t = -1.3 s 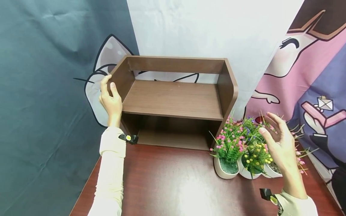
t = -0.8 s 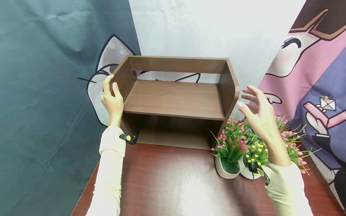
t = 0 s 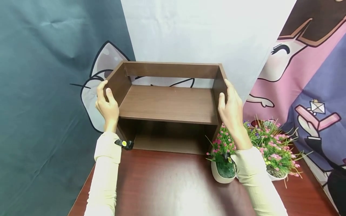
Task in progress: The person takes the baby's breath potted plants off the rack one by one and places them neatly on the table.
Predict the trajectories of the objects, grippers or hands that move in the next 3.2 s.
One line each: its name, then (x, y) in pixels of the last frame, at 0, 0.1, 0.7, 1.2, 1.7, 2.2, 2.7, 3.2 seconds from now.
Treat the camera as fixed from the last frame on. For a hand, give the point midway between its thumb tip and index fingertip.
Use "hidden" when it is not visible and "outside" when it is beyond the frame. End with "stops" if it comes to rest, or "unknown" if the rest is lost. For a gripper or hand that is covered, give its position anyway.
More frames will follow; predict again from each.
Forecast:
left hand: (106, 84) (106, 84) (106, 83) (107, 86) (107, 88) (107, 92) (134, 121) unknown

